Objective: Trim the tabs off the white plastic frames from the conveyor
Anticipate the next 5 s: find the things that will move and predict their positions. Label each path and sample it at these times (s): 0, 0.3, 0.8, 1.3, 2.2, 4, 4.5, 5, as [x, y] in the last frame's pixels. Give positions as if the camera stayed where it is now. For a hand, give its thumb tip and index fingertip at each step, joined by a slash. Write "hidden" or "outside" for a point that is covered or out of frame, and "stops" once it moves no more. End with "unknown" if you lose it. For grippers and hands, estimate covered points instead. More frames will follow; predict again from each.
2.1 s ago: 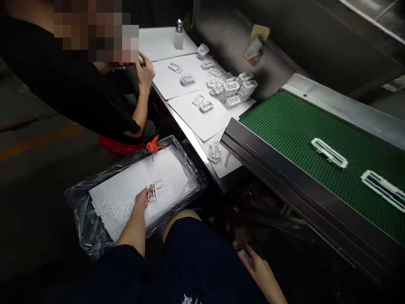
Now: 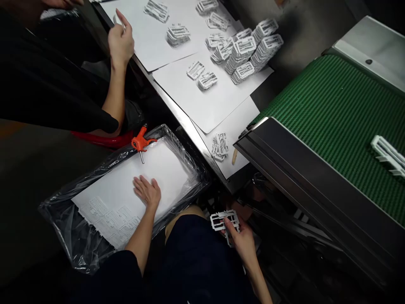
white plastic frame: [224, 220] [223, 223] [223, 225] [246, 227] outside hidden hidden outside
white plastic frame: [230, 235] [230, 238] [229, 240] [248, 241] outside hidden hidden hidden
left hand: [152, 180]/[139, 176] [162, 184]/[149, 179] [172, 189]/[161, 181] [205, 196]/[200, 186] outside unknown
right hand: [226, 219]/[225, 216] [225, 220]/[224, 219] [227, 222]/[224, 223] [255, 228]/[247, 223] outside unknown

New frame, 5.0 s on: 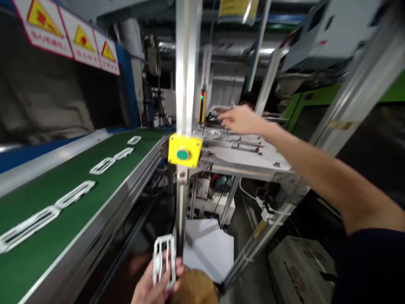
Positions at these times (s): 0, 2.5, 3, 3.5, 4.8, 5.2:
white plastic frame: [164, 262] [213, 134] hidden hidden hidden hidden
right hand: [226, 122]/[220, 122] [224, 140]/[215, 141] unknown

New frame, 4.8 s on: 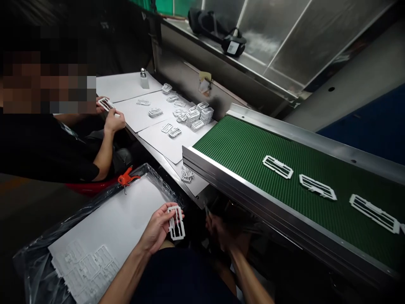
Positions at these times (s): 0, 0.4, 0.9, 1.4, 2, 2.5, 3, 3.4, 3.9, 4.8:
white plastic frame: [176, 223] [201, 249] [200, 269] [200, 272] [198, 279] [197, 285] [196, 284] [195, 254] [195, 258] [202, 250]
side cutters with beige handles: hidden [221, 243] [218, 263] [217, 272] [237, 275] [236, 279] [243, 274] [244, 271] [242, 275] [257, 267]
left hand: [178, 211]/[177, 206] [212, 240]/[213, 237] [216, 253]/[214, 255] [210, 253]/[210, 259] [217, 259]/[213, 265] [217, 266]/[215, 272] [225, 274]/[222, 271] [222, 245]/[232, 254] [225, 246]/[235, 262] [225, 238]/[241, 249]

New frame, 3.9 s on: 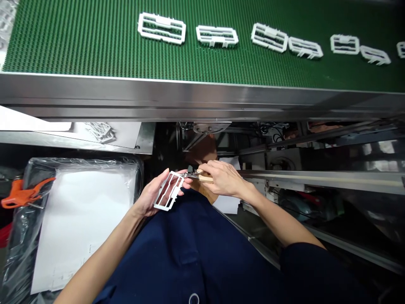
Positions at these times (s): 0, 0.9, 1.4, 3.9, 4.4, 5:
white plastic frame: [169, 191] [171, 181] [170, 181] hidden hidden hidden
white plastic frame: [162, 29] [162, 29] [162, 29] [162, 29] [184, 111] [200, 171]
side cutters with beige handles: [197, 176] [204, 163] [204, 163] [205, 174] [219, 169] [242, 161]
left hand: [170, 170]/[187, 172] [167, 164]/[185, 161] [165, 164]/[184, 160] unknown
right hand: [203, 180]/[200, 173] [199, 168]/[200, 174] [199, 170]/[198, 170] [193, 178]/[194, 176] unknown

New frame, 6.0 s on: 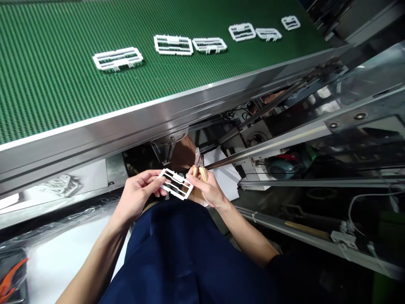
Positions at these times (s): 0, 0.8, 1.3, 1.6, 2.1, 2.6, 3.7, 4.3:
white plastic frame: [175, 184] [174, 184] [167, 182] [162, 183] [159, 184] [155, 192] [158, 187] [158, 188]
side cutters with beige handles: [199, 165] [200, 163] [200, 161] [196, 158] [189, 156] [179, 173] [172, 162] [171, 163]
left hand: [165, 178]/[166, 173] [166, 179]/[167, 175] [158, 177]/[157, 171] [149, 181]/[147, 175] [144, 182]/[140, 176] [143, 180]/[143, 176] [152, 174]/[152, 171] [154, 176]/[154, 172]
right hand: [189, 175]/[191, 179] [193, 169]/[189, 175] [187, 179]/[188, 174] [182, 178]/[183, 172] [176, 178]/[178, 170] [168, 194]/[168, 189] [162, 186]/[164, 180] [161, 188]/[164, 182]

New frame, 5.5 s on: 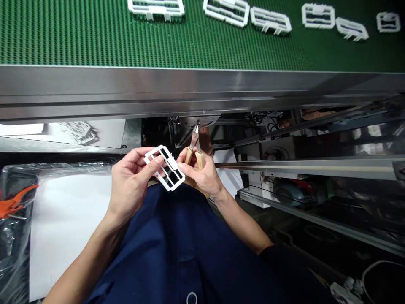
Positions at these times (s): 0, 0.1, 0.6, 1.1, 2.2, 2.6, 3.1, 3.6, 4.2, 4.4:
white plastic frame: [165, 167] [165, 168] [165, 170] [164, 172] [170, 177] [172, 179] [167, 193] [169, 207] [173, 207] [173, 208]
side cutters with beige handles: [194, 145] [195, 145] [194, 148] [195, 146] [177, 159] [179, 156] [178, 167] [191, 187] stops
left hand: [165, 159]/[161, 149] [164, 160]/[160, 150] [166, 164]/[160, 153] [163, 166]/[156, 155] [168, 173]/[163, 165] [158, 170]/[159, 169] [161, 179]/[162, 184] [165, 189]/[162, 196] [167, 187]/[167, 195] [168, 188]/[168, 196]
right hand: [179, 165]/[181, 160] [179, 165]/[181, 161] [179, 167]/[180, 163] [179, 167]/[180, 160] [175, 171]/[175, 167] [174, 175]/[177, 170] [169, 191]/[172, 181] [201, 191]/[194, 185] [208, 189]/[202, 180] [211, 188]/[204, 181]

